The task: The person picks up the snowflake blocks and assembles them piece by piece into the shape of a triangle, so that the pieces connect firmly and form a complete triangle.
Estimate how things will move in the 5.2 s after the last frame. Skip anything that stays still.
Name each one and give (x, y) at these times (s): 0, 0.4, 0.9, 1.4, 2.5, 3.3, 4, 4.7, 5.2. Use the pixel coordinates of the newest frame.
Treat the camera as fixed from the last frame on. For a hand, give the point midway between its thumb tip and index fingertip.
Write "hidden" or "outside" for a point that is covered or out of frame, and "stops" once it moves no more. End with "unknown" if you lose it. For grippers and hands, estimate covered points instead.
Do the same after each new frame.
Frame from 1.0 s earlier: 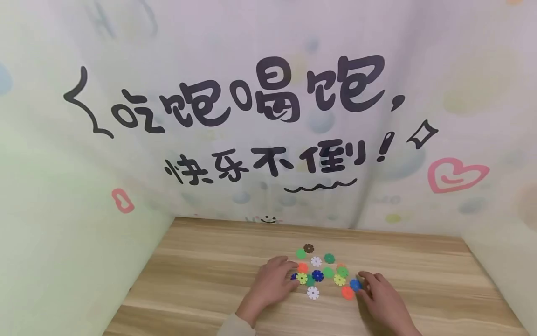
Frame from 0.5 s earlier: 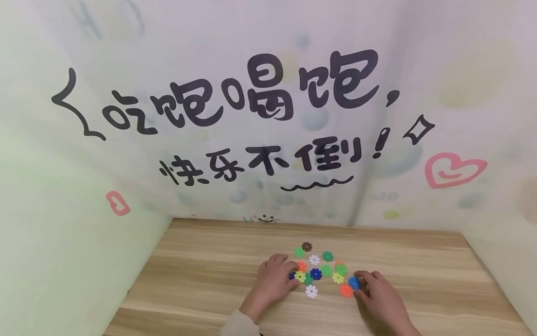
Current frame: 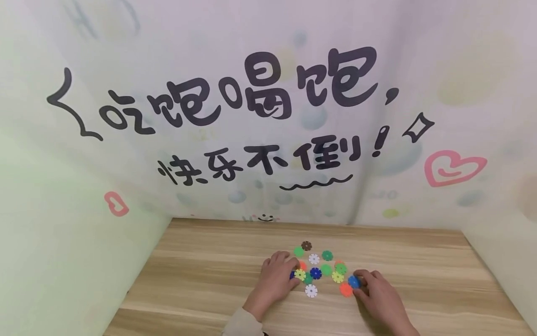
yellow snowflake block: (300, 274) (300, 275) (300, 278) (299, 279) (303, 281) (310, 283) (313, 284) (314, 286) (317, 291)
light blue snowflake block: (354, 282) (354, 283) (353, 285) (352, 287) (331, 288) (327, 287) (326, 289) (325, 291) (327, 294)
left hand: (300, 273) (300, 277) (300, 280) (298, 281) (303, 284) (312, 285) (314, 287) (315, 287) (318, 291)
right hand: (352, 283) (352, 284) (351, 284) (349, 286) (331, 281) (327, 278) (325, 281) (323, 284) (325, 289)

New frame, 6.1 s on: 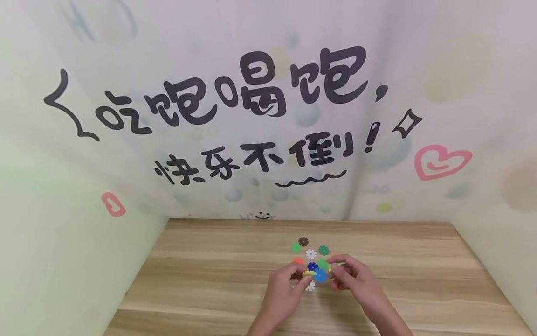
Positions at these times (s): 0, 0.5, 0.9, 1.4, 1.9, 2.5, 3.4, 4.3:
light green snowflake block: hidden (337, 263) (337, 263) (337, 263) (338, 263) (339, 264) (335, 269) (332, 274)
right hand: (328, 264) (345, 253) (341, 252) (339, 253) (336, 259) (338, 262) (336, 265) (333, 269)

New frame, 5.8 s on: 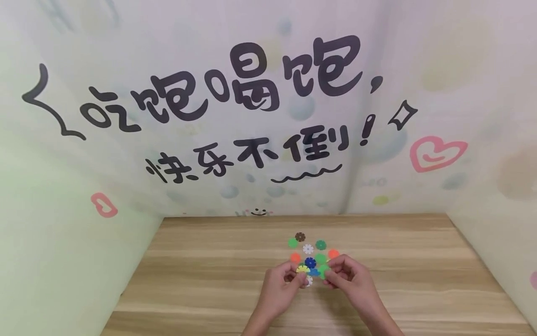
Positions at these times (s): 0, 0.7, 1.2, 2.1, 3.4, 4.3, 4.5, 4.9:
yellow snowflake block: (303, 270) (303, 270) (296, 264) stops
light blue snowflake block: (314, 273) (313, 273) (307, 266) stops
light green snowflake block: (324, 272) (321, 272) (316, 266) stops
left hand: (306, 274) (304, 275) (298, 267) stops
right hand: (325, 268) (322, 269) (337, 250) (335, 248) (334, 254) stops

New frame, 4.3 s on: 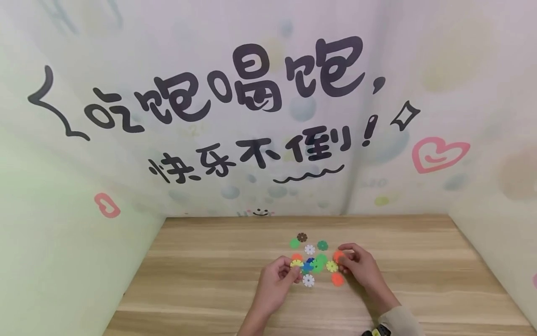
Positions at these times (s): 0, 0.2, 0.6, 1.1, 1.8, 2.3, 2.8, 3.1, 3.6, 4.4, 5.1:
light blue snowflake block: (307, 267) (307, 265) (307, 266) (307, 266) (308, 266) (307, 267) (307, 267) (307, 267) (308, 267) (311, 268) (298, 260)
light green snowflake block: (316, 265) (316, 264) (316, 265) (316, 265) (318, 266) (316, 266) (316, 266) (316, 266) (317, 266) (319, 267) (307, 259)
orange snowflake block: (338, 257) (340, 259) (339, 260) (334, 263) (333, 265) (330, 265) (330, 267) (329, 266) (327, 267) (327, 267) (316, 259)
left hand: (299, 267) (298, 267) (299, 267) (299, 267) (299, 266) (298, 266) (298, 266) (297, 265) (299, 268) (301, 270) (289, 261)
right hand: (338, 252) (340, 254) (338, 256) (333, 259) (330, 262) (329, 261) (329, 262) (327, 263) (327, 264) (326, 264) (335, 252)

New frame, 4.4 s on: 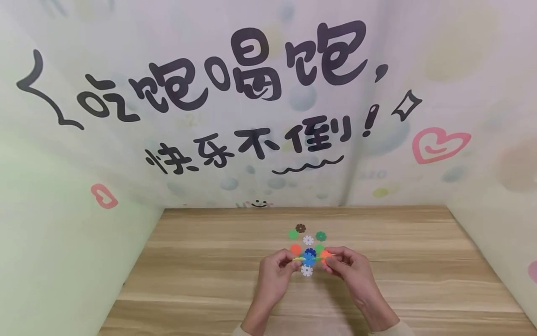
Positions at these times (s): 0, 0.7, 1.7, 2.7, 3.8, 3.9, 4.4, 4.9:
yellow snowflake block: (299, 259) (287, 249) (285, 249) (285, 249) (283, 248) (284, 248) stops
light blue snowflake block: (310, 259) (297, 251) stops
light green snowflake block: (318, 259) (306, 251) (303, 249) (303, 251) (302, 250) (303, 250) stops
orange snowflake block: (326, 259) (316, 251) (313, 251) (314, 251) (313, 251) (313, 251) stops
left hand: (300, 262) (288, 253) stops
right hand: (325, 255) (334, 244) (331, 247) (328, 255) (330, 251) (329, 251) (326, 251) (323, 253)

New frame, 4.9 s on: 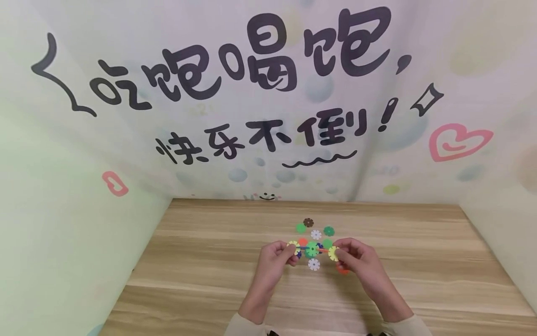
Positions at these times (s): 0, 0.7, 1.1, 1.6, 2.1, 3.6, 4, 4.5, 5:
yellow snowflake block: (294, 247) (294, 249) (296, 250) (297, 251) (292, 243) (300, 214) stops
light blue snowflake block: (303, 249) (304, 250) (305, 251) (306, 252) (299, 250) (301, 223) stops
light green snowflake block: (313, 249) (314, 250) (314, 251) (315, 253) (308, 254) (302, 231) stops
orange snowflake block: (324, 251) (324, 252) (324, 253) (325, 254) (317, 261) (302, 242) stops
yellow snowflake block: (333, 253) (332, 254) (332, 255) (332, 256) (324, 266) (302, 251) stops
right hand: (333, 249) (331, 249) (332, 250) (332, 252) (325, 260) (328, 246) (343, 247) (341, 254) (338, 263)

